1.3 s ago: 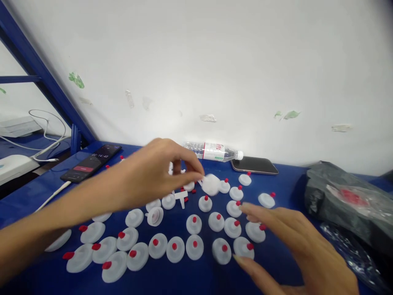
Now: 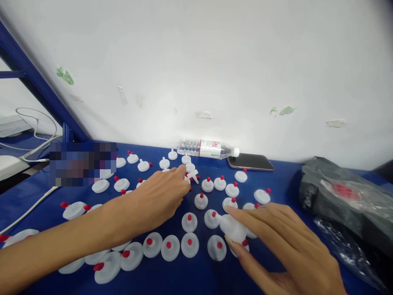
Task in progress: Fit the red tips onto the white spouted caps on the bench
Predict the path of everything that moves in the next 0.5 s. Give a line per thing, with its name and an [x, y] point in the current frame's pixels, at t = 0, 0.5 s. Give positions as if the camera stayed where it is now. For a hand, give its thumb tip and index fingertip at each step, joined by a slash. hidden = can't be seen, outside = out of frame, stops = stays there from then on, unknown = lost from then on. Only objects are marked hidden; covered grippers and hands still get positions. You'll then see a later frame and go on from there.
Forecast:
left hand: [175, 191]/[178, 198] [199, 209]/[204, 216]

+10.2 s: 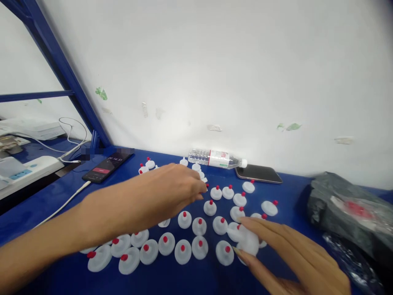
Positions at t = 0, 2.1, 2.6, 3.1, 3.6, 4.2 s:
white spouted cap: [247, 241] [191, 200] [193, 210] [193, 210] hidden hidden
white spouted cap: hidden hidden [169, 210] [166, 208] [124, 198] [116, 190]
left hand: [191, 194]/[199, 207] [187, 195]/[195, 195] [175, 208]/[180, 202] [169, 205]/[173, 192] [127, 192]/[138, 178] [128, 195]/[132, 173]
right hand: [251, 243]/[246, 225] [273, 261]/[260, 242] [278, 274]/[261, 266] [271, 273]/[249, 263] [171, 215]/[172, 222] [165, 215]/[169, 217]

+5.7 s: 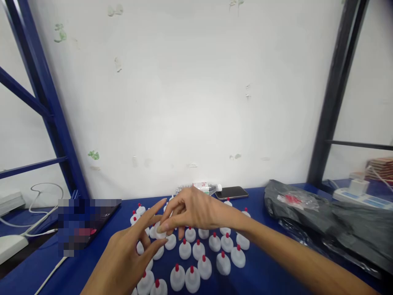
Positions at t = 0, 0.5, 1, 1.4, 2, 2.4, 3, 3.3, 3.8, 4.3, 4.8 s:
white spouted cap: [160, 232] [183, 215] [210, 200] [212, 205] [212, 206] [212, 206] hidden hidden hidden hidden hidden
white spouted cap: hidden hidden [191, 210] [191, 210] [190, 210] [188, 205] [162, 230] [163, 230] [162, 232] [162, 234] [196, 202]
small red tip: hidden hidden hidden hidden hidden hidden hidden hidden hidden [164, 222] [194, 194]
left hand: [163, 233]/[161, 203] [159, 229]/[153, 197] [157, 225]/[155, 202] [160, 224]/[160, 210] [158, 235]/[164, 232] [163, 232]/[165, 210] [167, 235]/[166, 215] [166, 237]/[166, 218] [166, 237]/[165, 223] [167, 237]/[164, 231] [162, 227]/[163, 208]
right hand: [157, 237]/[162, 234] [181, 214]/[182, 219] [204, 197]/[207, 199] [208, 203]/[208, 203] [193, 212]/[194, 208] [185, 204]/[188, 205] [185, 207]/[189, 206] [193, 216]/[193, 210] [180, 204]/[176, 201] [162, 236]/[161, 230] [191, 201]/[192, 200]

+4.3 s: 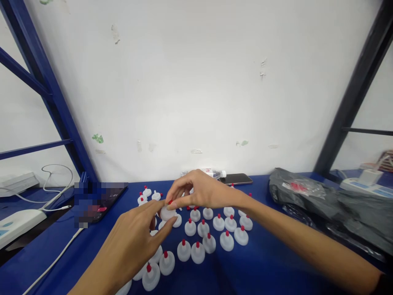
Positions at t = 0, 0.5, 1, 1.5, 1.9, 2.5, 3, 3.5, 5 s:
white spouted cap: [168, 213] [200, 186] [201, 185] hidden hidden hidden hidden hidden hidden
small red tip: [170, 202] [199, 178] hidden hidden hidden hidden hidden hidden hidden
white spouted cap: [193, 191] [193, 191] [193, 191] [197, 190] [170, 217] [166, 217] [166, 218] [165, 218] [166, 222]
left hand: [173, 215]/[170, 210] [168, 207]/[168, 190] [168, 208]/[171, 201] [166, 208]/[169, 202] [178, 217]/[174, 210] [172, 219]/[171, 209] [171, 220]/[169, 209] [171, 220]/[170, 209] [170, 225]/[168, 190]
right hand: [169, 214]/[168, 209] [195, 185]/[196, 184] [198, 187]/[199, 184] [194, 186]/[195, 184] [169, 209]/[170, 210] [192, 200]/[193, 196] [194, 203]/[194, 199] [197, 205]/[198, 202] [169, 213]/[168, 218]

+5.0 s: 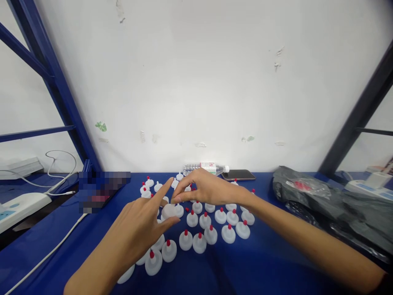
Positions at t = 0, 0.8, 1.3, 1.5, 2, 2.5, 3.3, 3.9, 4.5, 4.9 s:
white spouted cap: [169, 212] [191, 181] [201, 192] [201, 192] hidden hidden hidden hidden hidden hidden
small red tip: [174, 204] [194, 192] [201, 188] [201, 188] hidden hidden hidden hidden hidden hidden
white spouted cap: [187, 189] [187, 189] [187, 189] [187, 189] [187, 189] [169, 201] [167, 201] [167, 204] stops
left hand: [174, 215]/[172, 181] [177, 202]/[172, 173] [173, 200]/[176, 179] [172, 201]/[176, 181] [173, 200]/[176, 192] [176, 204]/[173, 198] [171, 204]/[172, 188] [172, 205]/[173, 191] stops
right hand: [174, 204]/[172, 208] [185, 177]/[188, 184] [195, 187]/[199, 188] [196, 189]/[199, 186] [192, 192]/[196, 191] [170, 186]/[173, 191] [199, 200]/[201, 196] [211, 199]/[208, 196] [202, 201]/[205, 198] [203, 196]/[204, 195]

